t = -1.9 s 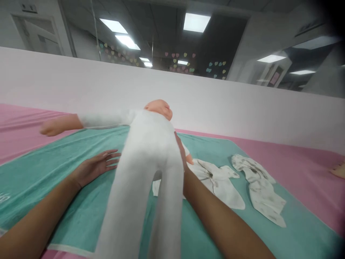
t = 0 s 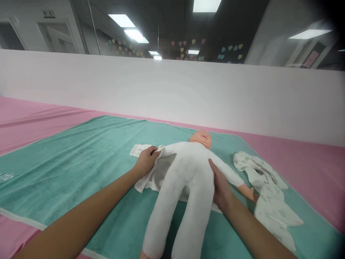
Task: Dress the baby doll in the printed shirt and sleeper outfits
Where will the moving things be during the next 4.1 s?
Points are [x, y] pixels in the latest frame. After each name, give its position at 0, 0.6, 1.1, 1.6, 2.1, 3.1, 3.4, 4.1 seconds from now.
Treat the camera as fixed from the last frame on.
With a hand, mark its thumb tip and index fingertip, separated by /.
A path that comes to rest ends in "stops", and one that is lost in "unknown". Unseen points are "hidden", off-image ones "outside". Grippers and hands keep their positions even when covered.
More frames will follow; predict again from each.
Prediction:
baby doll with white cloth body: [189, 169] [180, 172] [175, 182] [177, 180] [179, 178] [173, 167] stops
white printed baby shirt: [156, 169] [151, 158] [154, 167] [160, 177] [158, 169] [155, 157] stops
left hand: [160, 150]/[159, 154] [166, 150]/[169, 155] [163, 149]/[167, 153] [161, 168]/[177, 163] [155, 150]/[156, 151] [145, 155]/[152, 148] [156, 154]/[151, 158] [157, 165]/[144, 169]
right hand: [210, 161]/[203, 159] [199, 167]/[193, 164] [191, 171]/[183, 170] unknown

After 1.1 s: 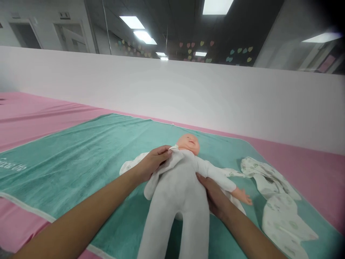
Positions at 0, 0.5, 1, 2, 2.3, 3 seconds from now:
baby doll with white cloth body: [181, 184] [183, 182] [185, 180] [179, 168] stops
white printed baby shirt: [162, 167] [168, 178] [164, 170] [161, 157] [164, 154] [164, 155]
left hand: [171, 150]/[175, 154] [170, 169]/[185, 165] [162, 150]/[162, 151] [151, 155]/[158, 148] [163, 154]/[157, 158] [164, 165]/[151, 169]

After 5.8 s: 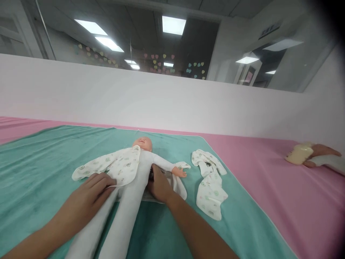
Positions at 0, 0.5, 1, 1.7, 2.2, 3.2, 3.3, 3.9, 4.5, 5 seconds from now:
baby doll with white cloth body: [129, 180] [130, 179] [126, 183] [117, 180] [116, 182] [123, 182] [123, 182] [125, 182] [121, 174] [123, 175]
white printed baby shirt: [125, 168] [125, 168] [125, 158] [148, 183] [147, 184] [143, 183] [142, 183] [140, 174] [140, 166] [142, 163]
left hand: [113, 191]/[117, 187] [130, 193]/[139, 191] [163, 168]/[168, 158] [150, 158]/[155, 157] [148, 158]/[153, 156] [162, 165]/[165, 156] [164, 164]/[169, 157] [159, 156]/[161, 156] [135, 145]/[139, 146] [136, 150]/[138, 151]

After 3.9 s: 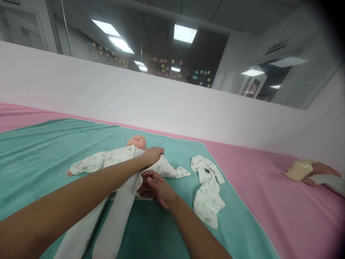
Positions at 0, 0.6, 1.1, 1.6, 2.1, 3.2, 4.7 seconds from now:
baby doll with white cloth body: [125, 180] [123, 171] [124, 172] [125, 171] [122, 179] stops
white printed baby shirt: [141, 173] [141, 165] [144, 163] [142, 162] [133, 167] [130, 163] [128, 169]
left hand: [160, 158]/[162, 158] [138, 144]/[142, 145] [140, 149]/[141, 150] [132, 144]/[136, 145] [130, 154]/[134, 152] [127, 170]/[125, 171] [139, 154]/[146, 152]
right hand: [149, 177]/[144, 176] [150, 174]/[151, 169] [148, 185]/[141, 167] [141, 188]/[133, 177] [125, 208]/[116, 189] [125, 197]/[126, 178] [130, 193]/[126, 181]

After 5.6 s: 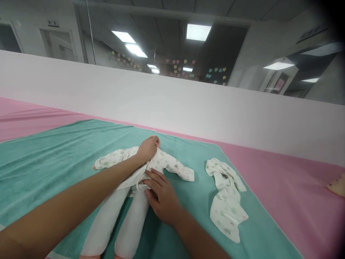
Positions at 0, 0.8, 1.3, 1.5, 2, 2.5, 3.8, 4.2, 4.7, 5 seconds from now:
white printed baby shirt: [143, 170] [140, 161] [140, 164] [140, 165] [139, 165] [140, 166] [140, 170] [144, 170] [141, 170] [136, 169]
left hand: [155, 144]/[159, 145] [152, 167]/[158, 165] [134, 178]/[137, 171] [129, 179]/[132, 176] [123, 191]/[131, 185] [122, 189]/[130, 192] [157, 148]/[151, 146] [154, 144]/[149, 146] [148, 143]/[150, 146] [143, 146]/[147, 147]
right hand: [150, 191]/[142, 183] [147, 192]/[140, 187] [146, 196]/[140, 183] [145, 198]/[141, 183] [146, 196]/[140, 185] [146, 193]/[140, 195] [142, 203]/[138, 202] [141, 202]/[137, 202] [140, 203]/[137, 202] [138, 203]/[133, 203]

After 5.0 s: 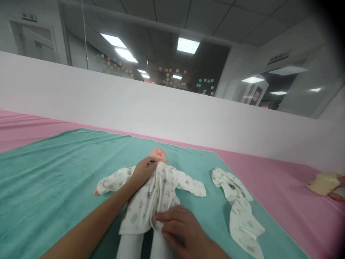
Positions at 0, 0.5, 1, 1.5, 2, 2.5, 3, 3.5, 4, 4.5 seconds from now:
left hand: [156, 163]/[158, 163] [150, 165]/[154, 165] [151, 165]/[157, 164] [155, 167]/[159, 160] [154, 166]/[157, 163] [151, 165]/[157, 163] [150, 165]/[156, 164] [150, 166]/[156, 164] stops
right hand: [167, 239]/[163, 239] [156, 174]/[158, 178] [156, 165]/[159, 171] [160, 162]/[160, 169] [160, 159]/[161, 164] [161, 161]/[162, 166] [162, 162]/[164, 167] [159, 164]/[158, 165] [157, 165]/[157, 164] [156, 164]/[156, 166]

